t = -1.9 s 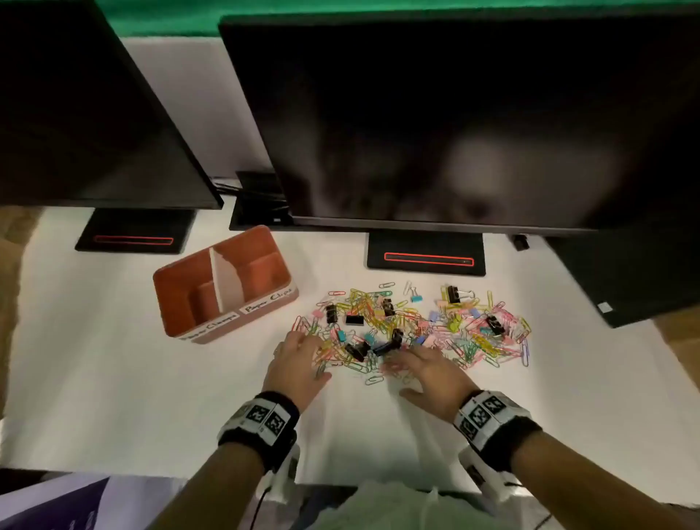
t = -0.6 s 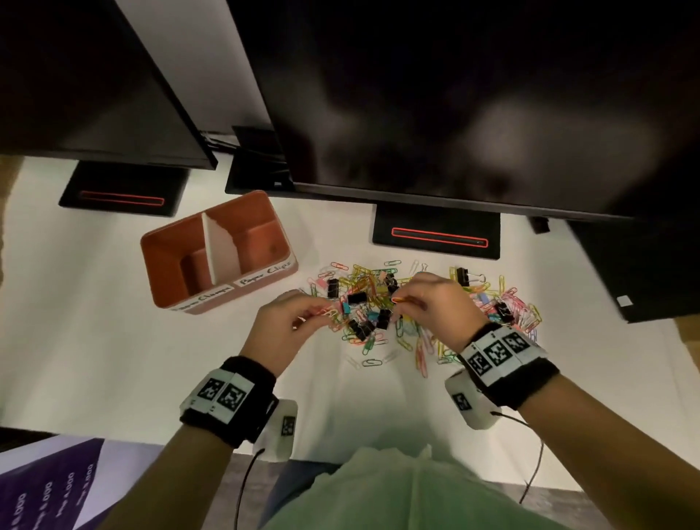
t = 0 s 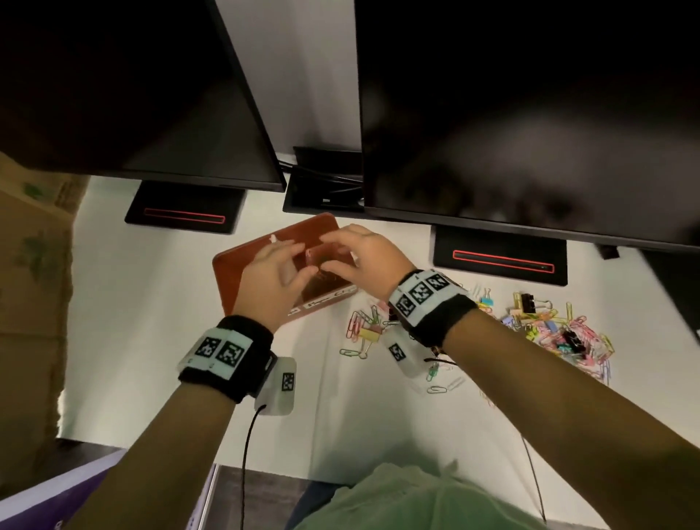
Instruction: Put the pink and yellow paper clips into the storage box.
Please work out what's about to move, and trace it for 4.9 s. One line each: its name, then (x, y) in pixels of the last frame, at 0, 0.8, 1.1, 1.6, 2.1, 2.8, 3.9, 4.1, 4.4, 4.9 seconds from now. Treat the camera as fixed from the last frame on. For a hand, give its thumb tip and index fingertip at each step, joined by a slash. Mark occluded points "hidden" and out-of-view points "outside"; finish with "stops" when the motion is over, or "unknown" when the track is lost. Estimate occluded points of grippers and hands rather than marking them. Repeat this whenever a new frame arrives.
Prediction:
pink paper clips: hidden (357, 320) (357, 326) (348, 305) (344, 293) (339, 279) hidden hidden hidden hidden
left hand: (314, 269)/(307, 247) (360, 329)/(357, 316) (357, 327)/(357, 328) (350, 307)/(351, 304) (339, 287)/(346, 265) (361, 330)/(367, 321) (337, 310)/(341, 290) (353, 359)/(357, 326) (349, 344)/(354, 338) (354, 343)/(353, 342)
right hand: (325, 263)/(321, 240) (390, 306)/(385, 301) (393, 304)/(390, 303) (390, 271)/(388, 270) (394, 253)/(389, 246) (424, 314)/(415, 306) (367, 254)/(366, 240) (403, 300)/(406, 280) (413, 306)/(407, 296) (430, 294)/(419, 291)

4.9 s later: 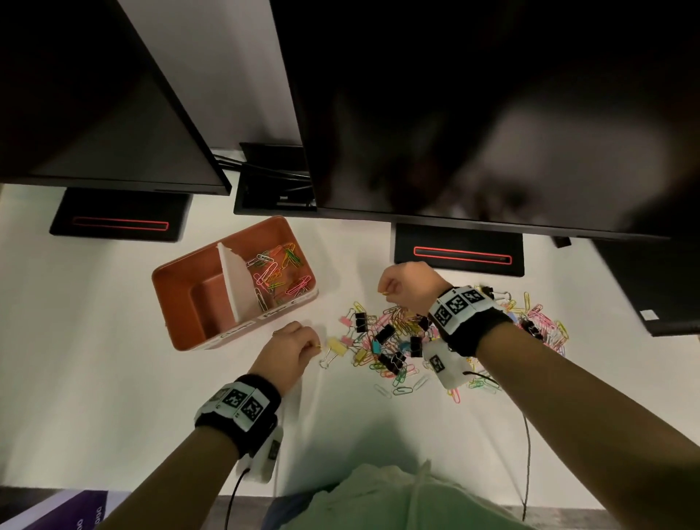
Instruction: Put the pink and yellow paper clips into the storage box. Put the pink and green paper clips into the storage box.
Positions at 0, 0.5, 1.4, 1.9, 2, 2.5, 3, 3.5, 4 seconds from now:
black binder clip: (361, 321) (361, 321) (361, 321) (361, 321) (361, 321) (361, 321) (361, 321) (359, 321) (368, 288)
yellow paper clips: hidden hidden (348, 349) (274, 264) (261, 257) hidden hidden hidden hidden
pink paper clips: hidden hidden (386, 330) (335, 268) (292, 257) hidden hidden hidden hidden
left hand: (316, 351)/(315, 350) (367, 362)/(370, 347) (346, 352)/(346, 350) (277, 274)/(276, 270) (266, 263)/(263, 257) (336, 341)/(341, 336) (346, 341)/(349, 323) (333, 351)/(336, 327) (361, 355)/(353, 332)
right hand: (392, 295)/(381, 292) (399, 318)/(381, 317) (393, 330)/(388, 324) (340, 274)/(336, 267) (301, 263)/(298, 256) (365, 296)/(364, 285) (372, 299)/(370, 304) (374, 327)/(358, 330) (392, 311)/(374, 300)

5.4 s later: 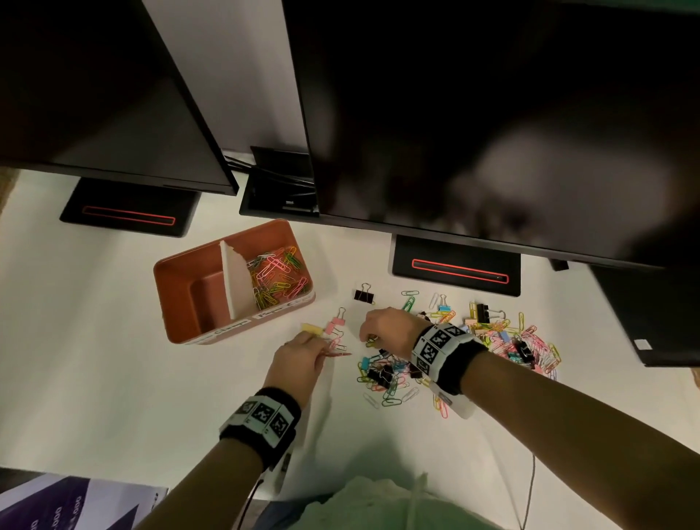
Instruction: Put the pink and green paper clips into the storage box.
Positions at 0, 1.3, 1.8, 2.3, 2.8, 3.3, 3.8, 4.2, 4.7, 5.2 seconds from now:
black binder clip: (364, 296) (364, 296) (364, 296) (364, 296) (364, 296) (364, 296) (364, 296) (364, 296) (364, 296) (380, 279)
yellow paper clip: hidden hidden hidden hidden hidden (363, 365) (362, 366) (258, 276) hidden hidden
green paper clips: (410, 297) hidden (406, 307) (400, 312) (399, 324) (398, 324) (404, 317) (292, 286) hidden hidden
left hand: (322, 356)/(330, 350) (309, 328)/(309, 312) (342, 348)/(341, 343) (336, 350)/(340, 354) (363, 388)/(366, 369) (364, 363)/(360, 365) (352, 366)/(362, 365) (252, 288)/(253, 279) (314, 329)/(320, 317) (327, 344)/(340, 322)
right hand: (377, 338)/(362, 337) (386, 280)/(373, 270) (410, 312)/(398, 296) (408, 312)/(401, 310) (405, 326)/(396, 332) (407, 322)/(397, 322) (409, 322)/(402, 315) (301, 290)/(292, 284) (359, 277)/(350, 261) (378, 278)/(387, 276)

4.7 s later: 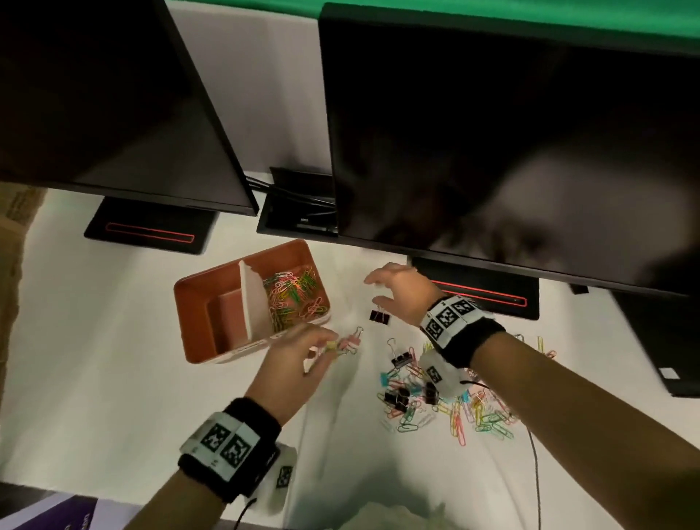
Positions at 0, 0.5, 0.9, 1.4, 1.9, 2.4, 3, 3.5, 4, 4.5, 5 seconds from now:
black binder clip: (380, 317) (397, 300) (403, 305) (411, 310) stops
pair of black binder clips: (397, 400) (397, 400) (397, 400) (397, 400) (388, 380) (372, 372) (352, 362) stops
pink paper clip: hidden hidden hidden hidden hidden hidden (405, 399) (398, 394) (375, 371) hidden hidden
left hand: (332, 352)/(338, 340) (342, 366)/(355, 343) (331, 372)/(333, 341) (375, 406)/(389, 381) (399, 394)/(395, 372) (381, 403)/(383, 370) (395, 401)/(394, 391) (392, 391)/(391, 389) (364, 373)/(366, 374) (277, 318)/(275, 291) (377, 408)/(375, 379)
right hand: (376, 298)/(367, 281) (395, 299)/(403, 297) (386, 323)/(378, 312) (415, 341)/(405, 339) (445, 395)/(423, 365) (443, 396)/(424, 364) (427, 379)/(424, 371) (431, 379)/(430, 381) (414, 358)/(407, 353) (319, 301)/(309, 282) (418, 375)/(407, 356)

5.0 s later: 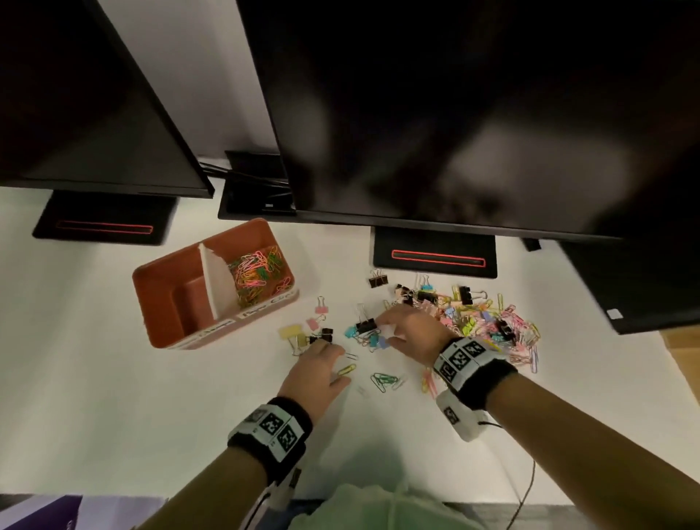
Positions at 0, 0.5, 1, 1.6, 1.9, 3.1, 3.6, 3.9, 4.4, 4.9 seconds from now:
green paper clips: (384, 381) (384, 381) (384, 381) (384, 381) (384, 381) (384, 377) (301, 312) hidden hidden hidden
pink and yellow paper clips: hidden hidden hidden (379, 353) (392, 353) (411, 378) (379, 346) (252, 262) hidden hidden
left hand: (350, 374)/(347, 348) (346, 363)/(348, 365) (363, 378)/(360, 374) (365, 378)/(364, 375) (370, 384)/(368, 384) (364, 398)/(371, 389) (297, 318)/(296, 317) (245, 285)/(235, 268) (341, 322)/(345, 294) (402, 328)/(405, 314)
right hand: (387, 339)/(376, 323) (381, 342)/(371, 322) (386, 344)/(379, 324) (389, 345)/(380, 347) (401, 344)/(388, 346) (426, 368)/(423, 372) (388, 342)/(382, 344) (264, 266)/(260, 260) (413, 302)/(407, 290) (425, 331)/(419, 310)

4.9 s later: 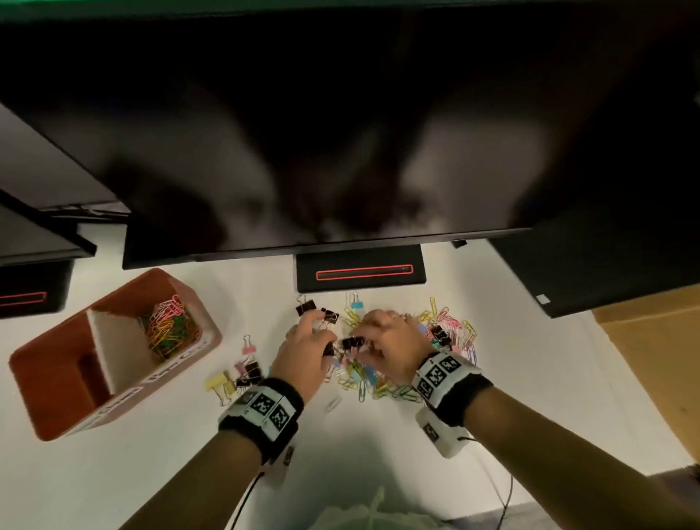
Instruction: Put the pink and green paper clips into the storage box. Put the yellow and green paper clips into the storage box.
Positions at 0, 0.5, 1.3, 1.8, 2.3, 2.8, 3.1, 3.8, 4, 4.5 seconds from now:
black binder clip: (328, 349) (325, 349) (266, 340) (258, 334) stops
black binder clip: (352, 343) (352, 348) (352, 348) (352, 348) (352, 348) (352, 348) (352, 348) (352, 348) (351, 348) (349, 312)
yellow and green paper clips: hidden hidden (304, 347) (314, 346) (313, 348) (290, 331) hidden hidden hidden hidden
yellow paper clip: hidden hidden (350, 330) (345, 334) (344, 341) (337, 316) (194, 317) hidden hidden hidden
left hand: (332, 356)/(335, 340) (320, 348)/(316, 327) (261, 341)/(265, 330) (316, 352)/(307, 336) (304, 357)/(304, 342) (282, 332)/(283, 338) (126, 328)/(122, 326) (297, 370)/(302, 343) (310, 357)/(315, 334) (305, 348)/(309, 352)
right hand: (355, 356)/(349, 332) (362, 326)/(342, 313) (357, 317)/(348, 317) (357, 330)/(341, 324) (358, 331)/(348, 335) (348, 310)/(340, 308) (196, 319)/(187, 320) (336, 370)/(336, 339) (345, 356)/(342, 345) (347, 314)/(344, 302)

